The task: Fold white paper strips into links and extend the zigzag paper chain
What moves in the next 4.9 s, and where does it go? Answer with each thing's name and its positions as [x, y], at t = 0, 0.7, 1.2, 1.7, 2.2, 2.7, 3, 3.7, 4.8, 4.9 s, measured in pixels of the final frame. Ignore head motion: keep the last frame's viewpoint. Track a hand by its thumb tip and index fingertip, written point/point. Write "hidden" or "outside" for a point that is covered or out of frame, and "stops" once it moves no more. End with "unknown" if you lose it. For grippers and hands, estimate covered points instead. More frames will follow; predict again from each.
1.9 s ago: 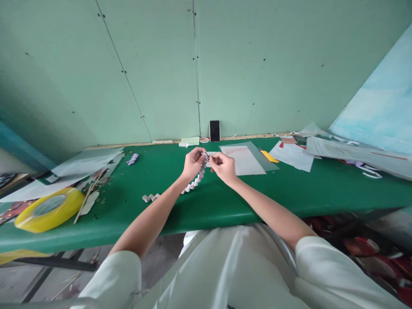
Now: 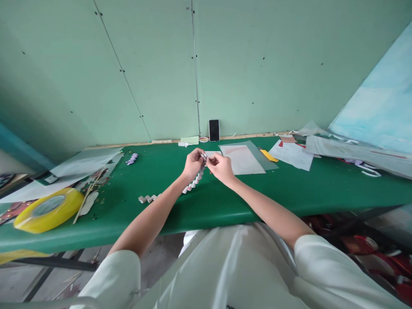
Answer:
left hand: [205, 159]/[204, 156] [205, 159]/[207, 155] [205, 158]/[208, 156] [205, 157]/[206, 155] [204, 159]/[207, 156] [204, 155]/[204, 152] [206, 154]/[203, 151] [207, 155]/[205, 151] [210, 163]/[211, 155] [210, 165]/[210, 159]
right hand: [206, 160]/[209, 165] [207, 159]/[209, 164] [208, 159]/[211, 163] [207, 157]/[209, 161] [207, 159]/[208, 162] [205, 160]/[207, 155] [207, 157]/[209, 154] [209, 156]/[210, 155] [209, 159]/[211, 160] [209, 161]/[211, 164]

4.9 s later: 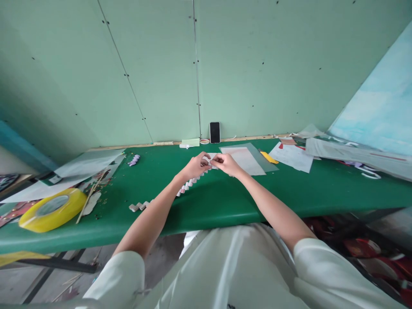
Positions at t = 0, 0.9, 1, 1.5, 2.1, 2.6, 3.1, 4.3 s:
white zigzag paper chain: [180, 191] [169, 187] [169, 186] [169, 186] [173, 185] [178, 184] [178, 183] [173, 181]
left hand: [211, 167]/[211, 161] [207, 172]/[208, 173] [207, 174]/[207, 174] [205, 175]/[205, 175] [214, 168]/[212, 171] [211, 159]/[207, 170] [210, 161]/[206, 171] [210, 161]/[210, 163]
right hand: [210, 162]/[212, 165] [212, 172]/[213, 172] [212, 174]/[213, 174] [211, 174]/[213, 175] [213, 166]/[211, 165] [211, 163]/[210, 162] [210, 165]/[206, 163] [212, 161]/[210, 161]

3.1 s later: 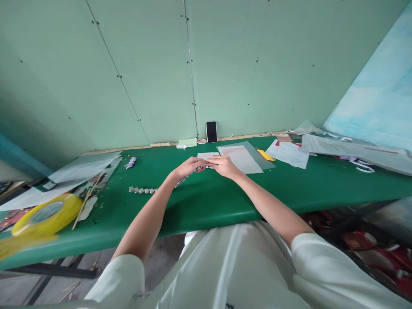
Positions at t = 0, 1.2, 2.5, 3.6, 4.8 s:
left hand: [207, 161]/[203, 171] [207, 160]/[206, 163] [205, 156]/[203, 156] [203, 163]/[205, 161] [205, 162]/[208, 161]
right hand: [207, 165]/[203, 163] [208, 161]/[207, 161] [209, 156]/[207, 155] [207, 164]/[207, 163] [208, 163]/[207, 165]

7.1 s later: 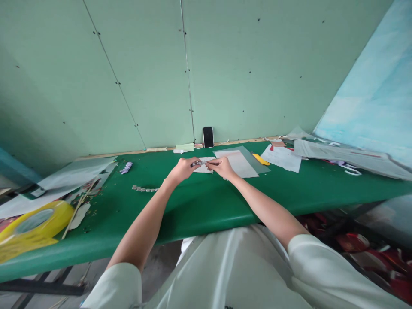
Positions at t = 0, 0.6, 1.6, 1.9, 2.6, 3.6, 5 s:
white zigzag paper chain: [164, 186] [153, 187] [143, 191] stops
small white paper strip: hidden hidden [204, 166] [205, 167] [203, 167] [203, 156] [202, 164]
left hand: [200, 165]/[201, 163] [183, 160]/[187, 160] [193, 167]/[197, 166] [200, 169]/[201, 168] [195, 164]/[196, 168] [201, 162]/[199, 162] [194, 159]/[203, 160]
right hand: [206, 165]/[205, 164] [207, 169]/[205, 165] [210, 171]/[209, 173] [209, 172]/[210, 172] [209, 170]/[213, 170] [214, 157]/[214, 158] [212, 158]/[209, 152]

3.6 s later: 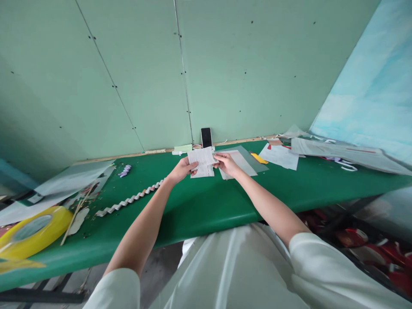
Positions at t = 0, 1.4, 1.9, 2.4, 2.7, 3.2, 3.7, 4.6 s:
small white paper strip: [202, 157] [201, 164] [197, 172] [196, 172] [197, 171] [203, 165] stops
thin translucent paper sheet: hidden hidden [207, 165] [223, 160] [223, 158] hidden hidden hidden
left hand: [200, 163]/[198, 162] [193, 160]/[202, 161] [203, 168]/[203, 172] [201, 168]/[199, 171] [203, 169]/[200, 172] [202, 162]/[202, 166] [199, 160]/[200, 170] [203, 167]/[202, 170]
right hand: [213, 157]/[213, 159] [211, 159]/[208, 153] [208, 160]/[208, 164] [229, 149]/[227, 154] [229, 146]/[227, 145] [211, 159]/[211, 162] stops

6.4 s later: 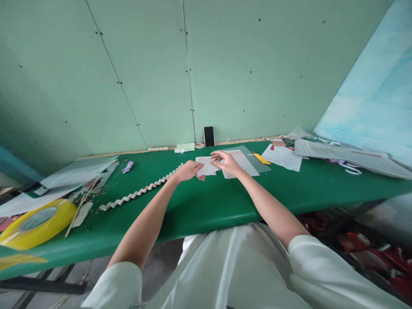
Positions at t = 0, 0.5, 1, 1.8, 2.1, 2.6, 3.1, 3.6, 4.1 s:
small white paper strip: [207, 168] [207, 170] [205, 165] [206, 162] [206, 160] stops
left hand: [208, 164]/[205, 176] [208, 169]/[203, 180] [203, 160]/[202, 170] [204, 161]/[200, 167] [204, 162]/[200, 165] [203, 161]/[204, 159] [202, 168]/[207, 164] [210, 167]/[210, 173] [211, 166]/[209, 174]
right hand: [211, 162]/[210, 156] [213, 166]/[214, 169] [213, 161]/[214, 167] [215, 158]/[216, 167] [216, 156]/[215, 164] [218, 156]/[215, 154] [214, 157]/[214, 156] [212, 161]/[209, 154] [211, 157]/[214, 165]

